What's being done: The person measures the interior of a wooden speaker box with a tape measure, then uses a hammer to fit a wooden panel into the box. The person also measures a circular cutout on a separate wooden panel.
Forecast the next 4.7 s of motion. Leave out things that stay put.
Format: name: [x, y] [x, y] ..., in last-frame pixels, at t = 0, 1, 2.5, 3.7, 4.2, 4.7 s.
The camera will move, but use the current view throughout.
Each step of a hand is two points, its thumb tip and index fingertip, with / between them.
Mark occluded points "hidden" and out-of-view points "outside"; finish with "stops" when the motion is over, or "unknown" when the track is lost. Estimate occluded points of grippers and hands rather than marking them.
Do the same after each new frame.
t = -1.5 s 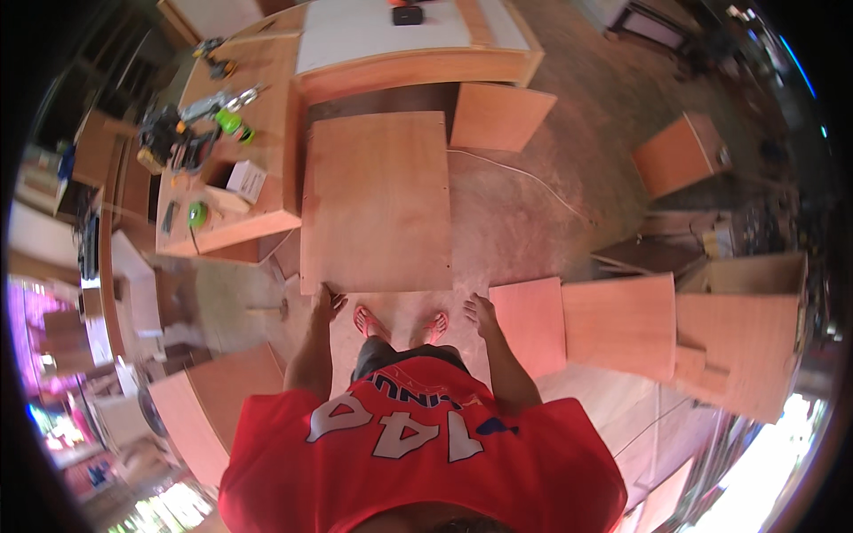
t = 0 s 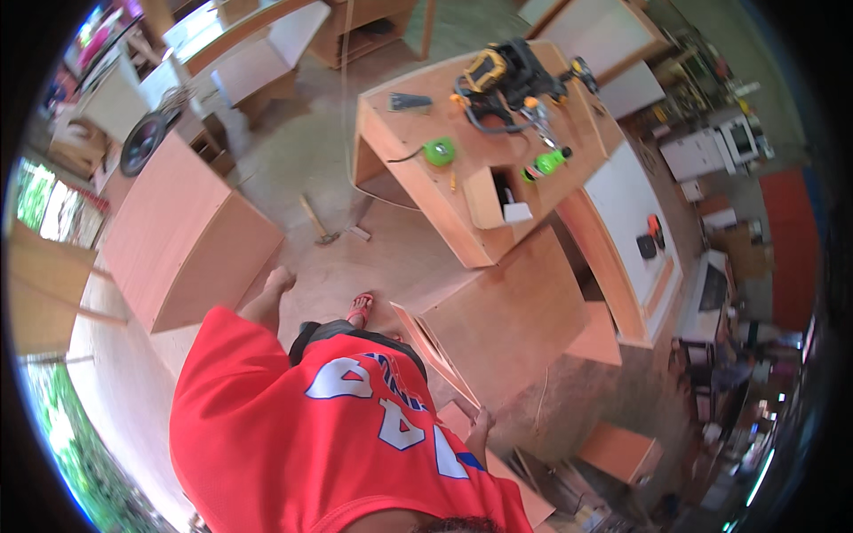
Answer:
green tape measure: [440, 151] [439, 152] [439, 491] [501, 345] [499, 345] [575, 312]
left hand: [294, 277]/[290, 283] [436, 161]/[425, 131] [398, 355]/[389, 351] [436, 338]/[438, 346] [446, 368]/[449, 367] [447, 362]/[444, 366]
right hand: [482, 406]/[489, 414] [368, 454]/[364, 456] [456, 483]/[449, 485] [489, 341]/[517, 332] [484, 338]/[510, 330] [566, 299]/[567, 302]

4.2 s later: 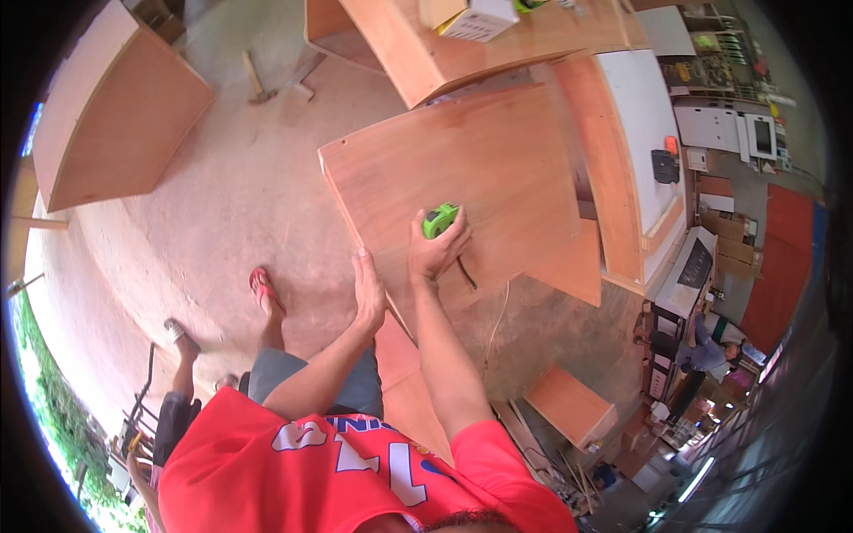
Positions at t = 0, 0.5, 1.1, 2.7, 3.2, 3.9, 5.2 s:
plywood speaker box: [460, 193] [457, 202] [445, 203] [380, 288] [331, 286] [262, 369] [408, 336]
green tape measure: [441, 221] [560, 201] [570, 213] [483, 348] [482, 320] [395, 346] [435, 305]
left hand: [361, 251]/[371, 254] [361, 240]/[360, 250] [336, 255]/[334, 264] [231, 309]/[240, 308] [231, 293]/[246, 288] [186, 338]/[186, 325] [170, 344]/[177, 340]
right hand: [423, 214]/[464, 207] [553, 190]/[553, 197] [577, 198]/[561, 204] [471, 359]/[480, 332] [485, 311]/[473, 304] [395, 337]/[389, 336] [447, 293]/[428, 291]

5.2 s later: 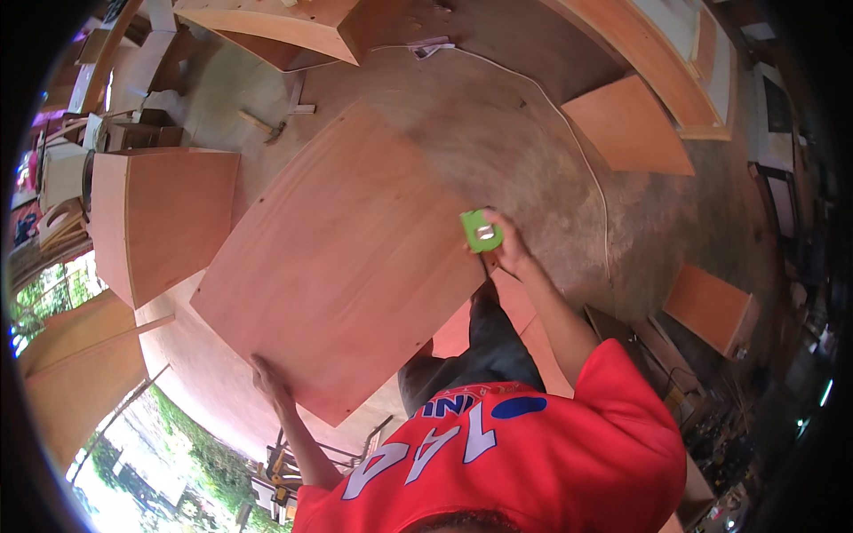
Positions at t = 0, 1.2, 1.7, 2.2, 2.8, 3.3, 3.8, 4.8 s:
plywood speaker box: [340, 260] [443, 149] [459, 135] [464, 137] [475, 149] [464, 162] [408, 183] [402, 196]
green tape measure: [482, 231] [592, 121] [602, 91] [585, 153] [556, 229] [538, 238] [460, 277] [409, 293]
wooden panel with circular cutout: hidden [382, 215] [415, 182] [419, 182] [447, 173] [446, 170] [379, 197] [374, 203]
left hand: [251, 356]/[264, 352] [556, 81]/[550, 87] [574, 67]/[571, 69] [570, 142]/[566, 140] [398, 224]/[391, 222] [389, 220]/[378, 211] [318, 241]/[317, 237] [332, 148]/[333, 128]
right hand: [487, 212]/[471, 219] [586, 139]/[599, 128] [597, 107]/[603, 97] [592, 106]/[603, 99] [554, 189]/[553, 211] [528, 206]/[536, 223] [452, 245]/[451, 259] [410, 258]/[424, 273]

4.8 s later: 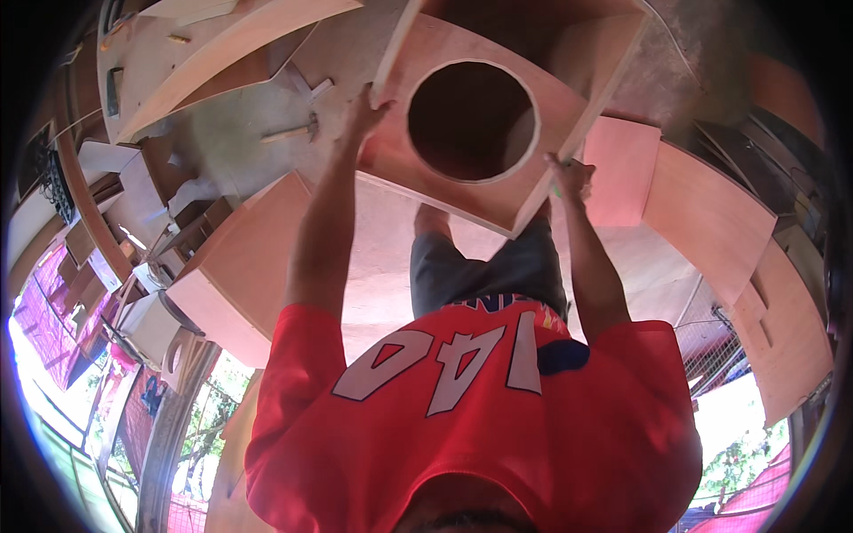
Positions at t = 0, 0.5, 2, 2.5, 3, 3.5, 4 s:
plywood speaker box: [500, 100] [499, 100] [482, 114] stops
green tape measure: [557, 188] [559, 190] [466, 279] [557, 234] [575, 212] [569, 198] [572, 206]
left hand: [392, 99]/[375, 81] [399, 96]/[382, 91] [453, 248]/[450, 248] [368, 127]/[369, 127] [368, 82]/[361, 83] [358, 80]/[353, 82] [352, 77]/[347, 79]
right hand: [541, 154]/[558, 161] [549, 159]/[566, 168] [443, 266]/[459, 226] [537, 212]/[538, 210] [562, 188]/[564, 188] [560, 185]/[562, 183] [555, 178]/[557, 181]

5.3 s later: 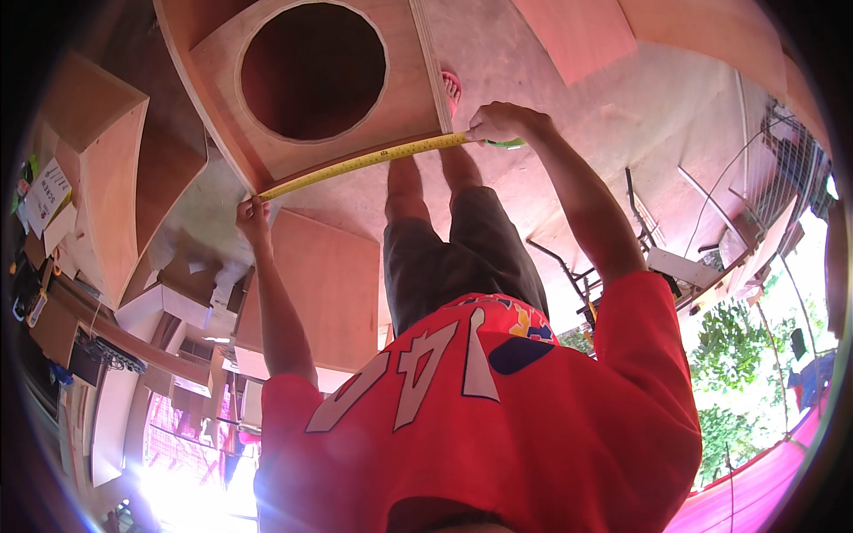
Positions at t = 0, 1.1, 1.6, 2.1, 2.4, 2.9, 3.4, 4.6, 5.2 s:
plywood speaker box: [307, 73] [307, 73] [307, 73] [307, 73] [307, 73] [275, 45] [309, 23] [325, 12] [320, 4]
green tape measure: [503, 139] [499, 149] [455, 206] [334, 233] [196, 279] hidden hidden hidden hidden
wooden panel with circular cutout: [313, 72] [313, 72] [313, 72] [313, 72] [313, 72] [315, 73] [327, 64] [346, 45] [307, 139]
left hand: [256, 198]/[256, 199] [246, 200]/[246, 202] [360, 212]/[356, 198] [325, 243]/[329, 217] [200, 281]/[191, 270] [86, 247]/[72, 263] [227, 209]/[238, 196] [306, 176]/[319, 162] [260, 168]/[267, 163]
right hand: [473, 139]/[485, 143] [468, 148]/[474, 144] [422, 190]/[436, 180] [314, 212]/[332, 203] [277, 220]/[286, 207] [342, 155]/[355, 153] [340, 114]/[353, 107] [287, 23]/[322, 1] [304, 203]/[321, 196]

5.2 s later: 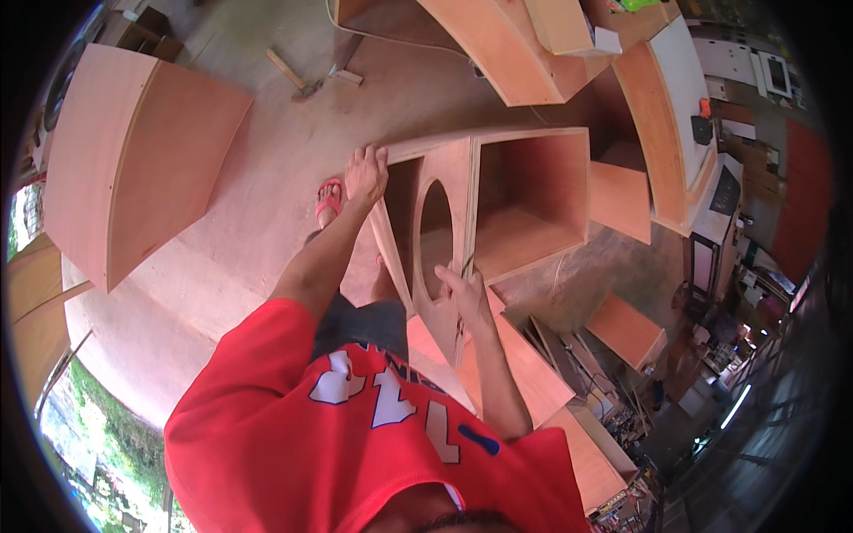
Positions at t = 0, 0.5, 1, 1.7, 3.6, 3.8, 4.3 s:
plywood speaker box: [486, 213] [464, 210] [462, 193] stops
wooden panel with circular cutout: [440, 240] [571, 329] [398, 297] [60, 172] hidden hidden [79, 79]
wooden-handled hammer: [292, 75] [292, 75] [292, 75] [292, 75] [292, 75] [303, 87] [279, 128]
left hand: [381, 152]/[372, 149] [375, 143]/[370, 148] [278, 195]/[308, 221] [28, 259]/[34, 245] [286, 101]/[290, 93] [295, 88]/[298, 79] [283, 138]/[288, 126]
right hand: [440, 269]/[449, 286] [579, 433]/[589, 421] [400, 381]/[409, 359] [395, 289]/[397, 293] [429, 337]/[429, 337] [430, 336]/[422, 326] [414, 331]/[418, 335]

